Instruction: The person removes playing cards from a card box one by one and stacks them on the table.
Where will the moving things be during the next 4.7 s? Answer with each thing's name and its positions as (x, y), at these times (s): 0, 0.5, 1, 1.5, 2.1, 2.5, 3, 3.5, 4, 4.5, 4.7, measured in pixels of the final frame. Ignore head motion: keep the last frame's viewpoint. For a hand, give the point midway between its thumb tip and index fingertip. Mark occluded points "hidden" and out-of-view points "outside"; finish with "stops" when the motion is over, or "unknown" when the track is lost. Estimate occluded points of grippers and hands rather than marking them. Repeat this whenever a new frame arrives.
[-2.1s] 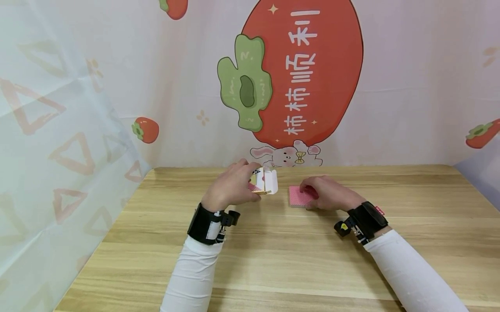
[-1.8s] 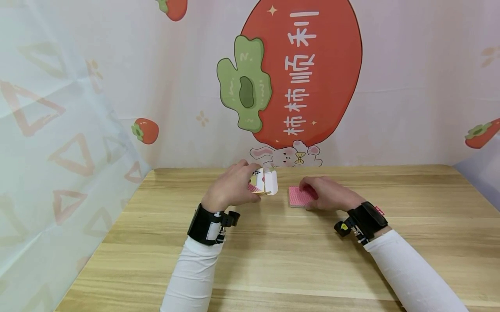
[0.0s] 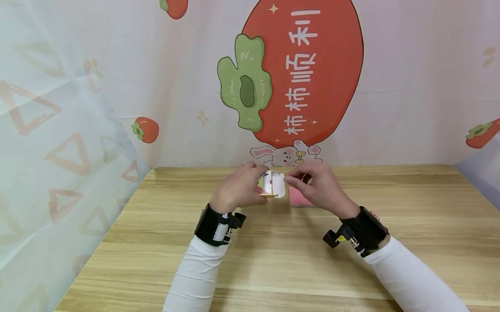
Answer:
left hand: (264, 187) (269, 188) (272, 190) (273, 191) (270, 188) (265, 184) (265, 185) (268, 189) stops
right hand: (284, 183) (276, 188) (279, 193) (280, 196) (284, 193) (291, 189) (293, 176) (282, 190) stops

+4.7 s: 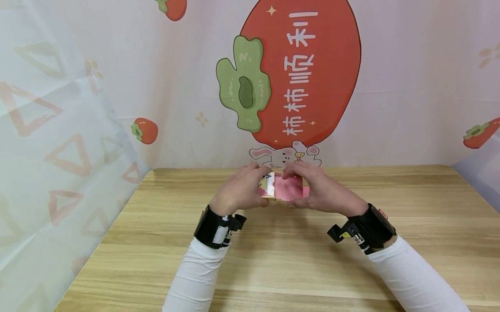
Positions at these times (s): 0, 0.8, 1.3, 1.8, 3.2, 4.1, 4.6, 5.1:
pink-backed playing card: (288, 188) (291, 188) (296, 186) (302, 181) (304, 191) (303, 193) stops
left hand: (267, 190) (267, 189) (265, 188) (260, 187) stops
right hand: (283, 194) (284, 194) (289, 195) (300, 188) (305, 200) stops

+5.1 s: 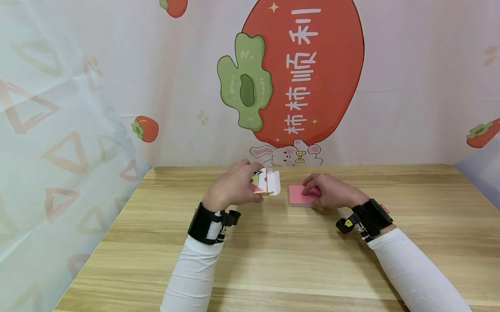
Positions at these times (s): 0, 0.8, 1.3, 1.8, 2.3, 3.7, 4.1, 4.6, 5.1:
playing card box: (262, 181) (263, 181) (263, 182) (264, 183) (264, 183) (267, 184) (269, 185) (272, 186) (274, 187)
left hand: (259, 186) (259, 186) (260, 187) (260, 187) (261, 187) (265, 190) (268, 190) (270, 190) (273, 191)
right hand: (304, 202) (304, 203) (304, 203) (304, 202) (304, 202) (283, 181) (278, 187) (278, 190) (281, 192)

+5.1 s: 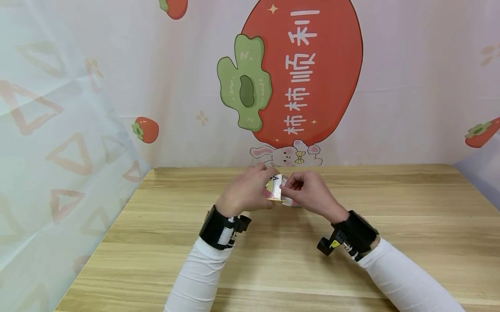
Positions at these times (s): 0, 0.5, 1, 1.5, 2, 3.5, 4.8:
playing card box: (273, 187) (274, 188) (271, 186) (265, 184) (263, 182) (268, 185) (266, 184)
right hand: (280, 192) (281, 193) (280, 191) (285, 186) (289, 186) (280, 190) (284, 196)

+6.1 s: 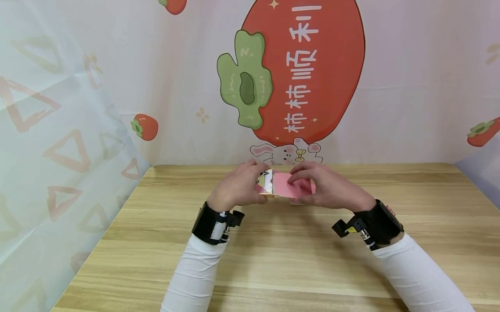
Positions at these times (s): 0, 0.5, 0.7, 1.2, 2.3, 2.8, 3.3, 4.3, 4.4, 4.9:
playing card box: (265, 182) (264, 181) (263, 179) (260, 174) (256, 166) (257, 166) stops
pink-backed playing card: (292, 185) (303, 175) (306, 171) (308, 173) (305, 188) (304, 190) stops
left hand: (265, 186) (261, 185) (260, 183) (259, 178) (254, 171) stops
right hand: (287, 196) (301, 183) (303, 180) (306, 180) (302, 196) stops

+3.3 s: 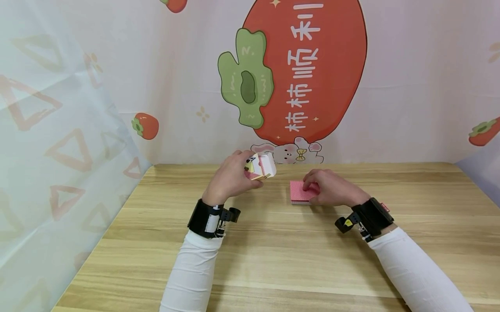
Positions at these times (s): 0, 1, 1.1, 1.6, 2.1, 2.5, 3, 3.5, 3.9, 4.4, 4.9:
right hand: (303, 197) (303, 199) (303, 199) (303, 199) (302, 199) (302, 199) (302, 199) (302, 198) (301, 198) (301, 197) (300, 188)

